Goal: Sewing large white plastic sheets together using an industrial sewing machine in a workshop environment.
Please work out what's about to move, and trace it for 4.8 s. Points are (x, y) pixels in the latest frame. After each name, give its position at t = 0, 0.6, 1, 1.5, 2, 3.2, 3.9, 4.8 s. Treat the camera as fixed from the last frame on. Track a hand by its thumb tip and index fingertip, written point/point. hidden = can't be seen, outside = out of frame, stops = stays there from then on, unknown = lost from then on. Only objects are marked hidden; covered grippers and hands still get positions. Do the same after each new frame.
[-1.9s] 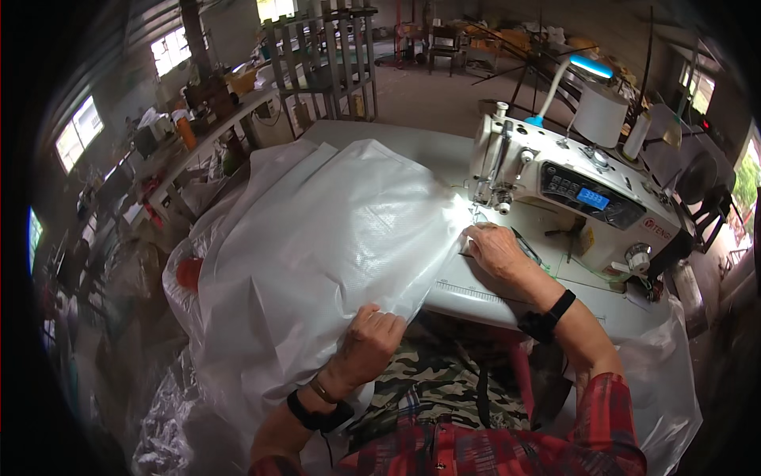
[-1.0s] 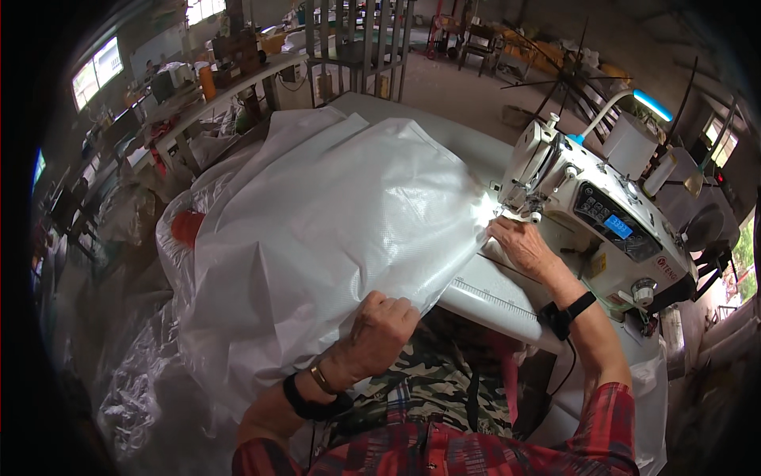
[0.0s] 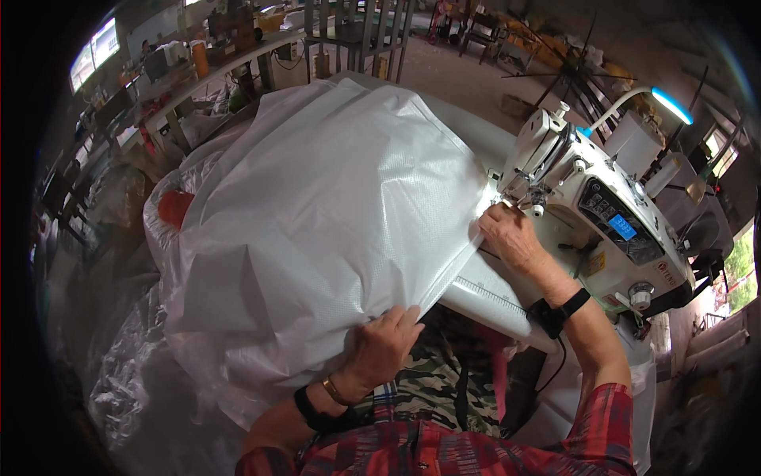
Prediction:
large white woven plastic bag with liner: (327, 232) (325, 236) (324, 233) (324, 225) (344, 229) (338, 233) (355, 210) (333, 214)
left hand: (418, 330)/(417, 312) (416, 315)/(413, 315) (408, 321)/(424, 296) (431, 326)/(442, 309) (455, 345)/(465, 327) (447, 325)/(453, 311) (459, 271)/(456, 275) (389, 243)/(383, 204)
right hand: (487, 232)/(487, 225) (496, 236)/(486, 229) (488, 235)/(484, 233) (487, 235)/(483, 227) (483, 248)/(499, 231) (485, 240)/(488, 229) (480, 242)/(476, 234) (471, 284)/(472, 275)

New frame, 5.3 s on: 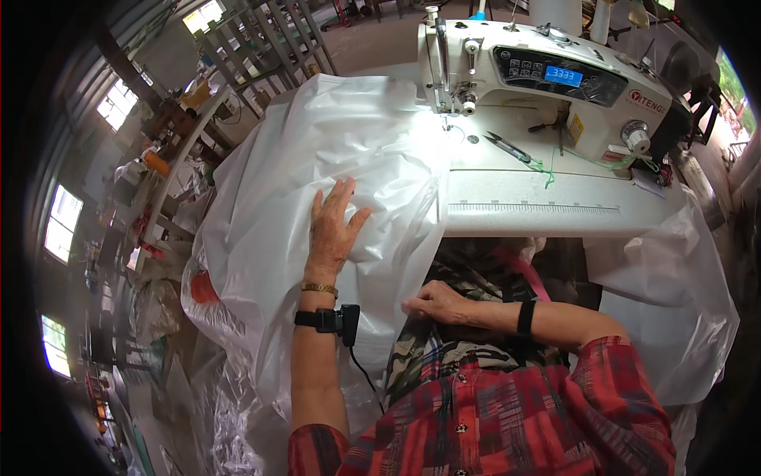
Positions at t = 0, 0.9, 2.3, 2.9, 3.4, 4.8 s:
large white woven plastic bag with liner: (315, 220) (343, 233) (354, 249) (348, 255) (348, 255) (358, 260)
left hand: (371, 210)/(351, 181) (429, 263)/(420, 229) (414, 339)/(402, 322) (411, 323)/(407, 314) (364, 323)/(365, 319) (378, 331)/(381, 331)
right hand: (402, 304)/(415, 314) (422, 272)/(412, 267) (422, 379)/(428, 377) (439, 381)/(436, 387) (442, 382)/(445, 389) (506, 327)/(497, 313)

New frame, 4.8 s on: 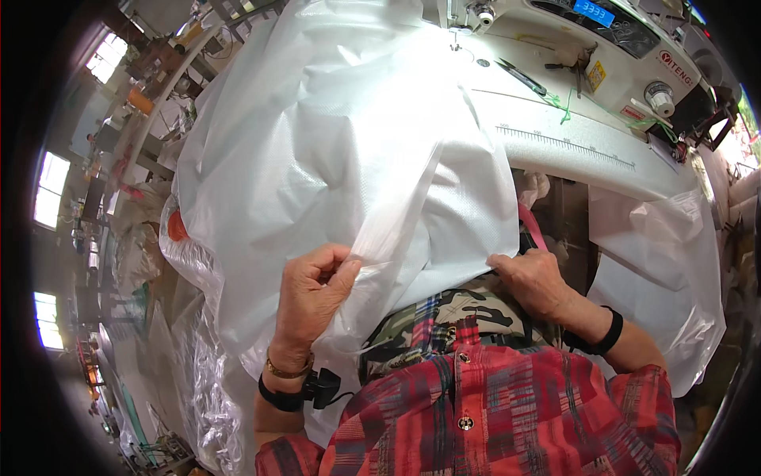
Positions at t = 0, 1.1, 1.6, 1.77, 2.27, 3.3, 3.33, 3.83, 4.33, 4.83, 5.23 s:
large white woven plastic bag with liner: (339, 178) (312, 178) (331, 163) (342, 136) (298, 114) (291, 212) (292, 212) (294, 195) (305, 181) (316, 148) (322, 131)
left hand: (355, 263)/(360, 263) (413, 281)/(413, 284) (394, 289)/(387, 291) (375, 283)/(365, 290) (327, 267)/(327, 260) (383, 278)/(376, 248) (386, 277)/(378, 250) (376, 261)/(373, 254) (370, 268)/(368, 247) (454, 279)/(441, 282) (443, 218)/(433, 220)
right hand: (501, 275)/(493, 256) (426, 321)/(428, 310) (407, 341)/(408, 328) (391, 309)/(397, 296) (307, 234)/(308, 225) (404, 250)/(390, 232) (405, 250)/(392, 232) (414, 209)/(414, 194) (433, 136)/(432, 115) (439, 99)/(461, 86) (439, 99)/(458, 83)

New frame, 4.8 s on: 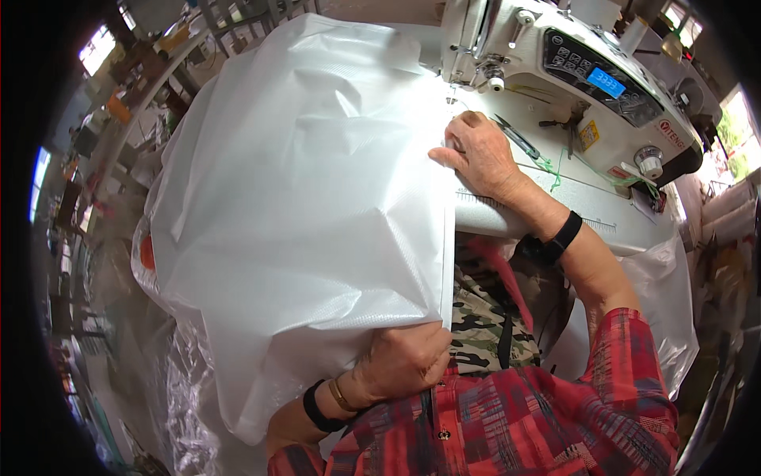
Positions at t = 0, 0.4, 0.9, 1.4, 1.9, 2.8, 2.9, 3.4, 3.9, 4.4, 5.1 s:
large white woven plastic bag with liner: (303, 208) (310, 190) (296, 165) (296, 179) (311, 200) (340, 216) (341, 214) (338, 207) (365, 230) (362, 234) (366, 225)
left hand: (442, 346)/(431, 350) (433, 288)/(424, 292) (438, 181)/(427, 184) (386, 194)/(379, 160) (324, 155)/(320, 138) (326, 163)/(316, 138) (327, 164)/(316, 137) (325, 168)/(311, 137) (390, 268)/(388, 192) (385, 288)/(429, 243) (380, 283)/(417, 239)
right hand: (431, 157)/(454, 141) (431, 157)/(450, 137) (445, 153)/(445, 134) (455, 147)/(447, 130) (413, 262)/(413, 260) (490, 299)/(492, 311) (491, 293)/(498, 294) (436, 164)/(426, 161) (453, 262)/(448, 270) (445, 288)/(425, 284) (399, 304)/(396, 310)

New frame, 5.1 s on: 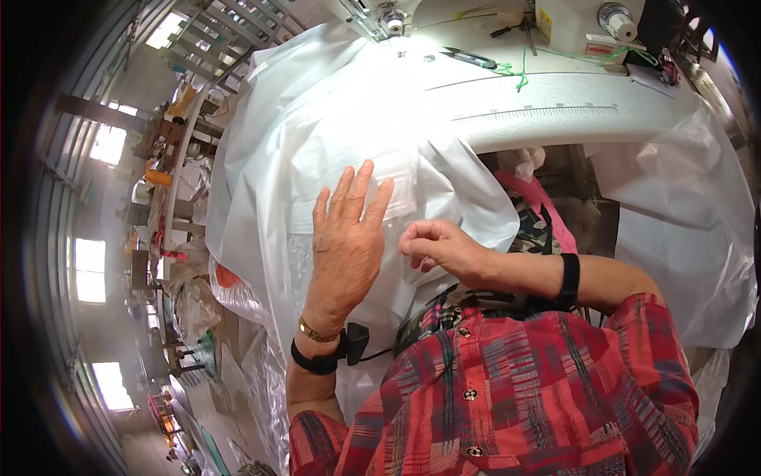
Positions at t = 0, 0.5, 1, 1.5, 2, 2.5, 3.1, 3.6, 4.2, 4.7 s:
large white woven plastic bag with liner: (345, 184) (341, 189) (332, 186) (327, 195) (328, 191) (331, 198) (331, 192) (336, 191) (314, 199) (306, 205)
left hand: (373, 230)/(388, 182) (374, 210)/(392, 169) (381, 211)/(379, 200) (308, 191)/(302, 182) (296, 158)/(287, 148) (394, 239)/(398, 229) (396, 234)/(399, 229) (388, 221)/(391, 225) (402, 216)/(407, 223) (399, 220)/(405, 223)
right hand: (398, 245)/(400, 253) (427, 246)/(406, 229) (414, 275)/(430, 267) (394, 282)/(414, 271) (394, 283)/(415, 273) (400, 291)/(413, 281) (405, 297)/(403, 289) (410, 289)/(398, 276) (462, 239)/(477, 235) (408, 288)/(417, 277)

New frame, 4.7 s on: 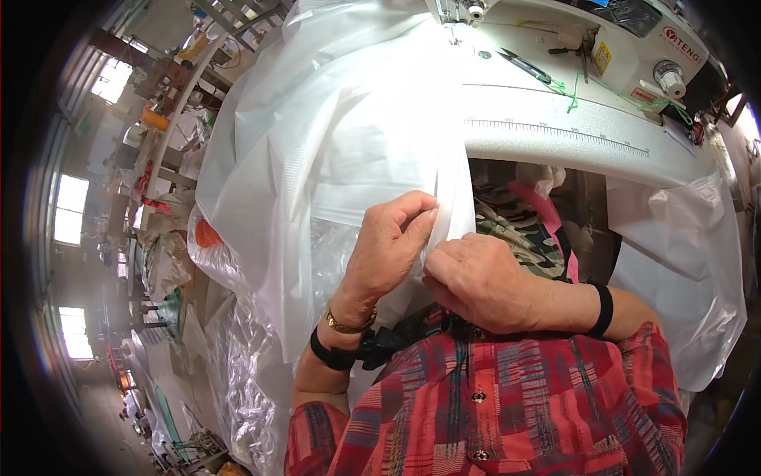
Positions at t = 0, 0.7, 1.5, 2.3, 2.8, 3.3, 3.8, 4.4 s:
large white woven plastic bag with liner: (333, 173) (339, 121) (326, 190) (322, 202) (318, 192) (329, 156) (325, 127) (316, 117)
left hand: (434, 210)/(436, 214) (367, 114)/(355, 123) (423, 233)/(423, 237) (429, 242)/(413, 192) (410, 226)/(407, 195) (465, 232)/(453, 235) (451, 177)/(440, 182) (455, 87)/(447, 93)
right hand: (430, 283)/(443, 273) (351, 245)/(345, 233) (438, 212)/(435, 202) (437, 228)/(433, 220) (438, 139)/(435, 129) (449, 88)/(463, 74) (450, 94)/(462, 79) (460, 83)/(460, 76)

